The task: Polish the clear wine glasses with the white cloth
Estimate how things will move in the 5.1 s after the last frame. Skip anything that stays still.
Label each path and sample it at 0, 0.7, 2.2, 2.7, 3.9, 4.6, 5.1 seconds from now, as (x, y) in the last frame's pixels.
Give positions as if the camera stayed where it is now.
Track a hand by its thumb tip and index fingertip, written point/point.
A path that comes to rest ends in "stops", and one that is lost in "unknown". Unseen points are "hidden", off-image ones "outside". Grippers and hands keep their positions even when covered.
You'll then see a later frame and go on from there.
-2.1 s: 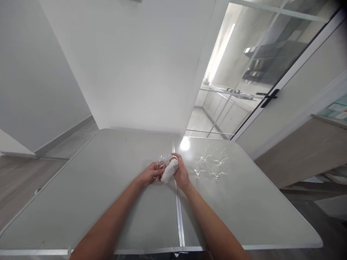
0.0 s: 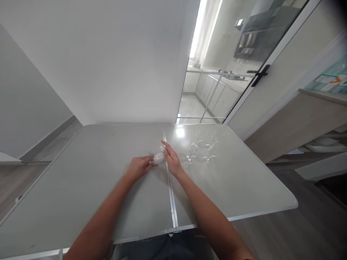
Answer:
white cloth: (160, 155) (160, 155) (165, 157) (166, 149) (157, 153) (166, 145) (166, 149)
clear wine glass: (157, 158) (157, 158) (163, 163) (161, 155) (156, 155) (162, 153) (166, 157)
left hand: (156, 164)/(153, 163) (158, 165)/(153, 166) (158, 166)/(159, 175) (159, 162)/(159, 160) (156, 163)/(157, 163) (159, 157)/(159, 164) (162, 165)/(160, 166)
right hand: (165, 150)/(162, 142) (165, 150)/(161, 143) (172, 153)/(167, 148) (169, 153)/(167, 147) (156, 163)/(148, 157) (167, 151)/(164, 143) (172, 145)/(167, 152)

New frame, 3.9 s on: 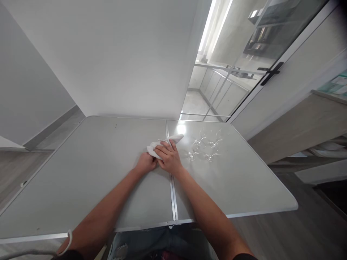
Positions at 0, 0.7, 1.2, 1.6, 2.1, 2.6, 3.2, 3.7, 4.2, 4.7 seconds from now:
white cloth: (160, 147) (169, 140) (169, 144) (165, 143) (160, 150) (157, 156) (157, 154) stops
clear wine glass: (158, 149) (165, 148) (168, 152) (160, 145) (155, 145) (152, 148) stops
left hand: (157, 158)/(159, 157) (161, 152)/(160, 158) (163, 159)/(161, 161) (161, 152)/(159, 146) (156, 149)/(154, 139) (150, 146)/(152, 140) (150, 145)/(152, 140) (150, 145)/(152, 139) (149, 146)/(152, 138) (148, 149)/(151, 138)
right hand: (158, 157)/(151, 151) (170, 146)/(167, 138) (175, 141)/(170, 147) (170, 144)/(163, 142) (157, 152)/(159, 144) (156, 155)/(156, 151) (155, 156)/(157, 154) stops

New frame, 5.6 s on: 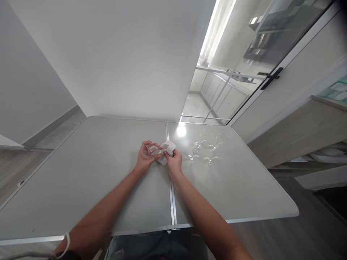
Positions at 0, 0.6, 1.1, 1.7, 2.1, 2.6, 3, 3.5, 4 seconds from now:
white cloth: (167, 151) (165, 151) (168, 153) (159, 160) (170, 157) (241, 168) (232, 166) (232, 165) (171, 173)
clear wine glass: (155, 151) (153, 149) (152, 150) (154, 149) (176, 150) (253, 160) (231, 160) stops
left hand: (160, 157)/(152, 146) (158, 155)/(150, 145) (157, 152)/(148, 144) (157, 156)/(154, 142) (144, 143)/(151, 149) (158, 150)/(150, 161) (160, 152)/(152, 162) stops
right hand: (163, 150)/(164, 148) (162, 150)/(161, 148) (163, 151)/(164, 152) (153, 160)/(155, 161) (163, 155)/(162, 151) (235, 163)/(235, 165) (226, 160)/(227, 162) (227, 163)/(232, 160) (163, 177)/(169, 175)

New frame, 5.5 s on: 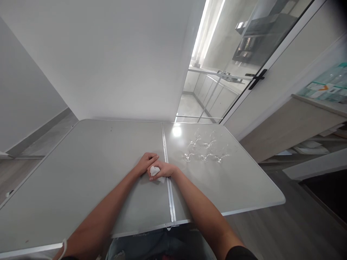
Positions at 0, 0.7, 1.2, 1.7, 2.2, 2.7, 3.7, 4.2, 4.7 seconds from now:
white cloth: (156, 173) (208, 172) (210, 159) (157, 151) (122, 145) (161, 150) (147, 160) (138, 166) hidden
clear wine glass: (223, 155) (223, 155) (223, 155) (223, 155) (223, 155) (223, 155) (169, 156) (136, 157) hidden
clear wine glass: (188, 155) (188, 155) (193, 149) (95, 139) (98, 144) stops
clear wine glass: (207, 154) (207, 154) (209, 151) (157, 144) (117, 142) stops
clear wine glass: (195, 142) (195, 142) (195, 142) (195, 142) (195, 142) (195, 142) (153, 151) (86, 160) (90, 164)
left hand: (160, 156)/(151, 162) (174, 163)/(172, 156) (191, 156)/(190, 156) (104, 144)/(102, 142) (101, 151)/(88, 149) (160, 141)/(155, 142) (160, 152)/(158, 150) (98, 161)/(95, 160) (95, 170)/(88, 160)
right hand: (150, 182)/(152, 178) (201, 167)/(201, 165) (204, 154)/(207, 155) (152, 150)/(154, 150) (117, 148)/(120, 145) (154, 150)/(157, 153) unknown

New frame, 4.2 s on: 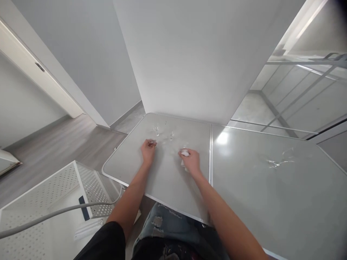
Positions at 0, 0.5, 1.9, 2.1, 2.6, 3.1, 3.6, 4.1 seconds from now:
white cloth: (184, 156) hidden (192, 151) (183, 150) (197, 159) (226, 163) (224, 164) (219, 159)
clear wine glass: (184, 148) hidden (167, 145) (167, 145) (167, 145) (170, 145) (214, 153) (204, 143)
clear wine glass: (281, 160) (281, 160) (189, 142) (181, 139) stops
left hand: (156, 143)/(155, 142) (153, 148)/(150, 140) (156, 148)/(157, 148) (163, 146)/(158, 144) (170, 152)/(163, 146) (175, 154)/(173, 153) (225, 161)/(218, 156) (212, 147)/(210, 150)

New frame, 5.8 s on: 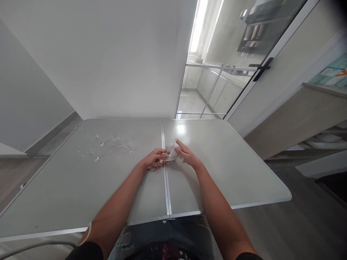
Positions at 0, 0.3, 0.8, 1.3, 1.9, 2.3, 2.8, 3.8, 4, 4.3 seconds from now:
white cloth: (175, 150) (175, 147) (178, 149) (176, 147) (175, 145) (175, 145) (176, 147) (177, 141) stops
clear wine glass: (170, 154) (171, 152) (173, 152) (171, 151) (171, 150) (172, 151) (173, 150) (171, 143) (171, 144) (174, 147)
left hand: (168, 154)/(171, 156) (168, 153)/(171, 157) (170, 155)/(173, 153) (170, 152)/(173, 151) (170, 152)/(174, 152) (170, 154)/(175, 152) (170, 153)/(175, 151) (166, 146)/(168, 153) (166, 147)/(167, 155) (171, 154)/(169, 161)
right hand: (175, 147)/(174, 146) (174, 147)/(173, 145) (180, 142)/(176, 143) (180, 142)/(176, 145) (177, 144)/(176, 145) (177, 144)/(175, 145) (179, 142)/(177, 144) (181, 140)/(175, 142) (168, 153)/(169, 152) (171, 151)/(170, 151)

